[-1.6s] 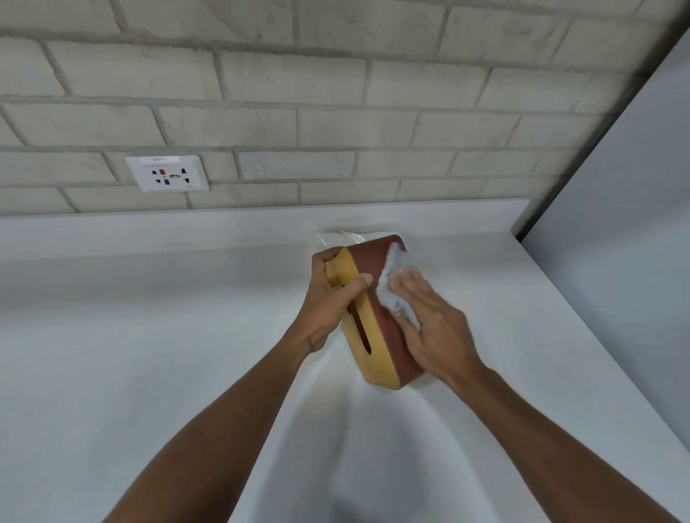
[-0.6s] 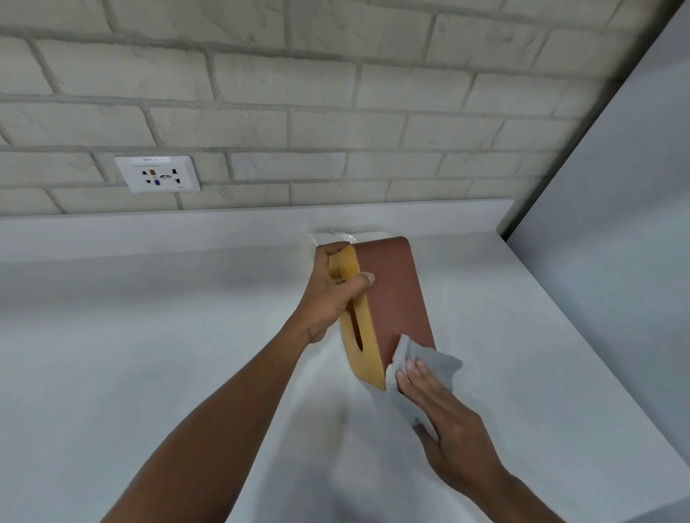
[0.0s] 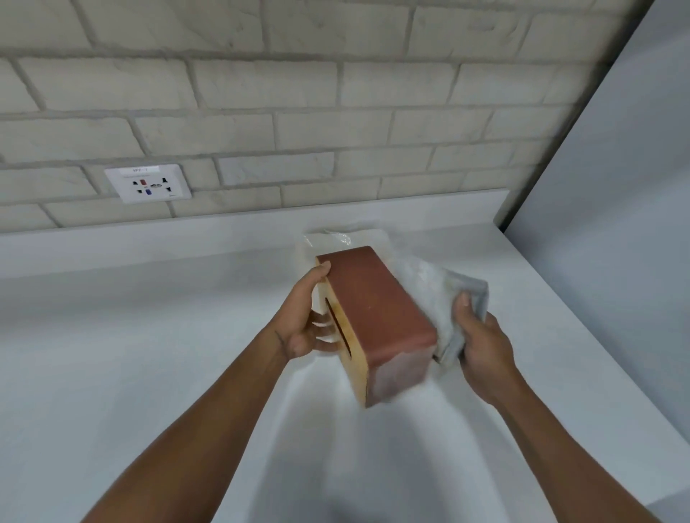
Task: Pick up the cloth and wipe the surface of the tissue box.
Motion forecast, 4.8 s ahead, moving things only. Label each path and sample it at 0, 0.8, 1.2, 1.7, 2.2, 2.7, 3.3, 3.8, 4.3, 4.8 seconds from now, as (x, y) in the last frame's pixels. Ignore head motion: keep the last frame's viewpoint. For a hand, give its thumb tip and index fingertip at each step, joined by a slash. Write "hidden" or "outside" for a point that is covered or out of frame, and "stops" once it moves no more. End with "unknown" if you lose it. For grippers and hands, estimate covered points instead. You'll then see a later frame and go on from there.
brown tissue box with wooden lid: (375, 324) (380, 315) (374, 299) (380, 287) (376, 292) (366, 303) (379, 304) (367, 302) (372, 304) (361, 319)
grey cloth: (444, 302) (430, 267) (421, 260) (406, 235) (388, 240) (356, 238) (360, 245) (379, 251) (397, 261) (380, 261)
left hand: (334, 267)/(342, 284) (330, 274)/(321, 290) (370, 366)/(333, 234) (375, 340)/(349, 234) (376, 341)/(347, 236) (371, 326)/(368, 271) (376, 343)/(364, 250) (377, 331)/(363, 247) (382, 335)/(351, 241) (378, 335)/(368, 262)
right hand: (456, 293)/(428, 312) (418, 259)/(406, 277) (411, 245)/(403, 268) (409, 237)/(395, 241) (378, 258)/(373, 233) (352, 263)/(344, 247) (364, 252)/(352, 242) (368, 280)/(359, 254) (382, 289)/(372, 261) (368, 307)/(352, 276)

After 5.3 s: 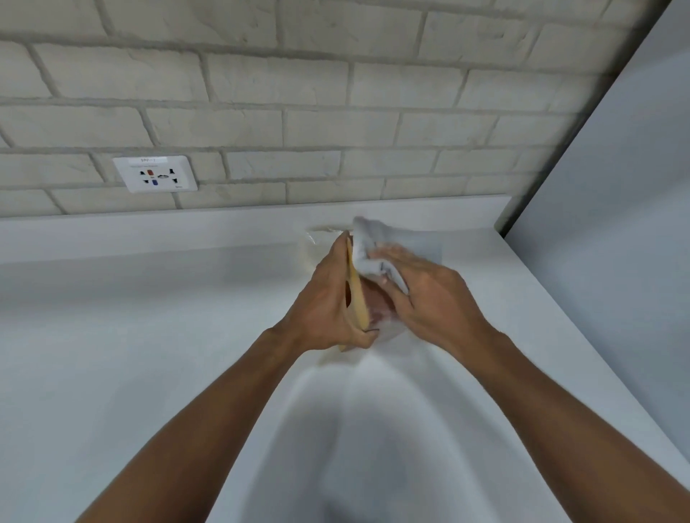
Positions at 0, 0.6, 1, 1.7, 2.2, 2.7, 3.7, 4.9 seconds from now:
brown tissue box with wooden lid: (374, 302) (364, 306) (376, 294) (377, 292) (393, 289) (399, 311) stops
grey cloth: (388, 250) (391, 263) (404, 259) (384, 237) (432, 252) (449, 294) (416, 254) (413, 258)
left hand: (379, 328)/(367, 250) (377, 323)/(363, 250) (381, 322)/(363, 242) (376, 325)/(363, 252) (386, 344)/(363, 243) (384, 370)/(356, 251) (385, 368)/(366, 257) (384, 364)/(360, 251)
right hand: (380, 273)/(369, 252) (371, 299)/(363, 275) (398, 281)/(389, 257) (376, 265)/(370, 239) (428, 258)/(427, 271) (441, 275)/(429, 267) (408, 256)/(404, 257) (422, 271)/(398, 254)

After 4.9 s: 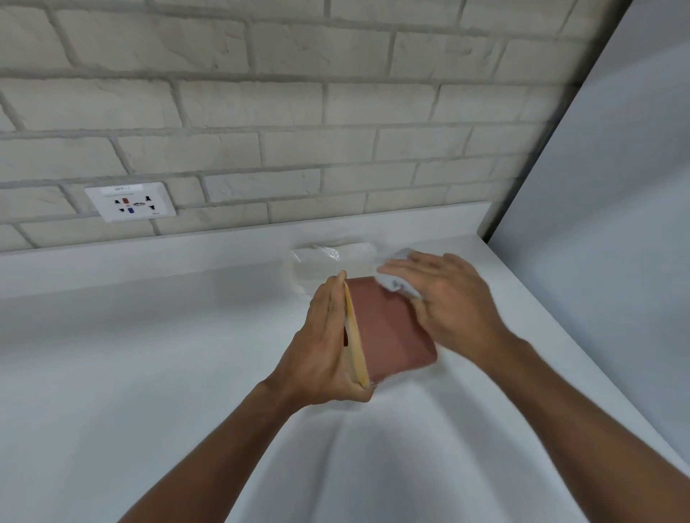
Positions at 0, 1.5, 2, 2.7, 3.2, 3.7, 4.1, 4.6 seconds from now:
brown tissue box with wooden lid: (388, 330) (393, 342) (387, 348) (384, 330) (368, 320) (354, 291) (350, 300) (348, 302)
grey cloth: (397, 276) (428, 326) (417, 338) (418, 321) (388, 308) (396, 285) (379, 280) (383, 284)
left hand: (375, 384)/(344, 272) (379, 394)/(349, 286) (381, 394)/(357, 291) (381, 384)/(344, 274) (380, 364)/(336, 259) (364, 336)/(341, 248) (358, 328)/(345, 238) (356, 330)/(337, 238)
right hand: (407, 288)/(383, 272) (397, 273)/(380, 275) (379, 284)/(376, 291) (392, 260)/(385, 268) (360, 269)/(351, 258) (376, 326)/(355, 295) (373, 308)/(345, 294) (363, 307)/(347, 293)

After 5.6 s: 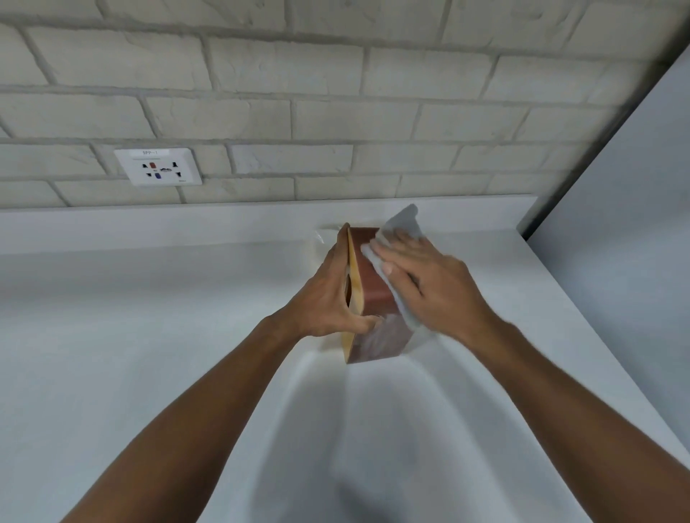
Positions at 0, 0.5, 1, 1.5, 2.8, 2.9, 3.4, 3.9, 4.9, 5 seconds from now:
brown tissue box with wooden lid: (377, 299) (375, 325) (387, 334) (380, 334) (380, 346) (380, 340) (379, 341) (380, 339) (376, 340) (370, 342)
grey cloth: (397, 253) (462, 274) (429, 292) (449, 282) (375, 278) (377, 277) (387, 299) (384, 274) (394, 308) (387, 314)
left hand: (383, 321)/(349, 224) (373, 276)/(344, 227) (362, 262)/(367, 288) (342, 262)/(330, 256) (362, 319)/(347, 257) (366, 316)/(346, 254) (364, 314)/(343, 254) (366, 314)/(343, 255) (351, 283)/(351, 260) (350, 283)/(352, 261)
right hand: (388, 262)/(373, 238) (487, 254)/(484, 231) (431, 269)/(421, 249) (481, 227)/(454, 244) (363, 307)/(346, 285) (383, 295)/(361, 273) (399, 319)/(370, 302) (393, 292)/(377, 267) (406, 336)/(384, 303) (389, 352)/(370, 315)

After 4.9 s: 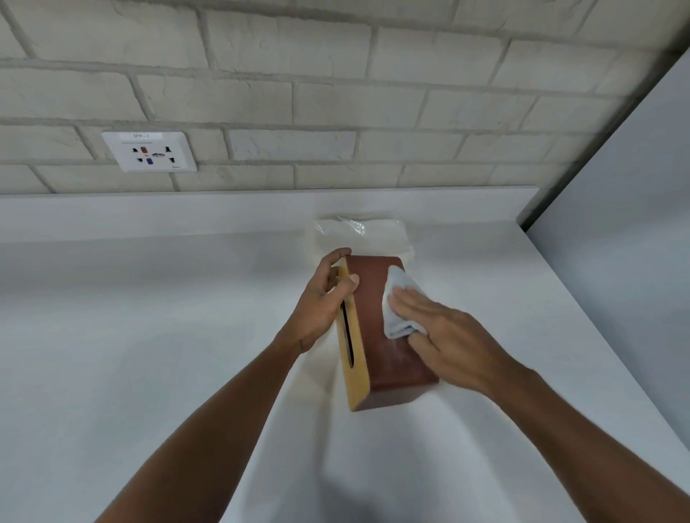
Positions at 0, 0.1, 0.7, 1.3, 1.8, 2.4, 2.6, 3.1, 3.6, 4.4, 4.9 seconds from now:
grey cloth: (401, 302) (395, 308) (405, 311) (400, 334) (397, 338) (396, 365) (409, 357) (416, 377) (412, 348) (411, 382) (438, 377)
left hand: (355, 276)/(355, 252) (355, 276)/(356, 254) (358, 275)/(358, 251) (365, 288)/(356, 252) (364, 286)/(358, 252) (365, 285)/(364, 257) (366, 284)/(365, 256) (365, 283)/(364, 254) (365, 285)/(361, 254) (369, 286)/(355, 245) (371, 300)/(353, 255)
right hand: (415, 331)/(390, 297) (398, 347)/(376, 309) (414, 339)/(392, 304) (402, 375)/(376, 335) (395, 372)/(378, 333) (396, 406)/(373, 362) (419, 394)/(396, 350) (417, 416)/(393, 374) (425, 360)/(397, 333) (434, 409)/(404, 367) (434, 400)/(431, 354)

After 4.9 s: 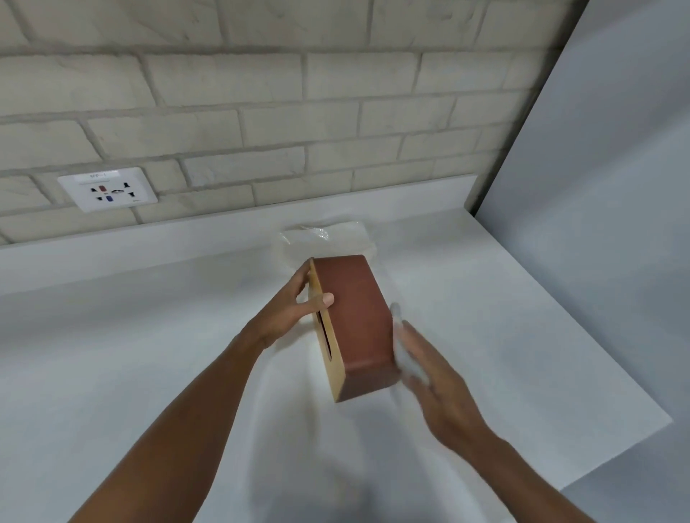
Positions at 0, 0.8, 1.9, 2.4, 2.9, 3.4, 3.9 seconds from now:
brown tissue box with wooden lid: (354, 326) (373, 287) (377, 290) (370, 291) (345, 283) (345, 293) (324, 280)
grey cloth: (404, 347) (427, 250) (430, 255) (401, 244) (382, 320) (369, 248) (419, 260)
left hand: (337, 292)/(317, 257) (353, 301)/(331, 245) (375, 334)/(358, 238) (373, 274)/(343, 220) (335, 265)/(334, 267) (337, 265)/(335, 257) (273, 255)/(321, 251)
right hand: (404, 368)/(396, 329) (411, 237)/(401, 226) (410, 234)/(397, 238) (387, 282)/(392, 239) (363, 365)/(348, 327) (357, 281)/(350, 246) (451, 244)/(427, 252)

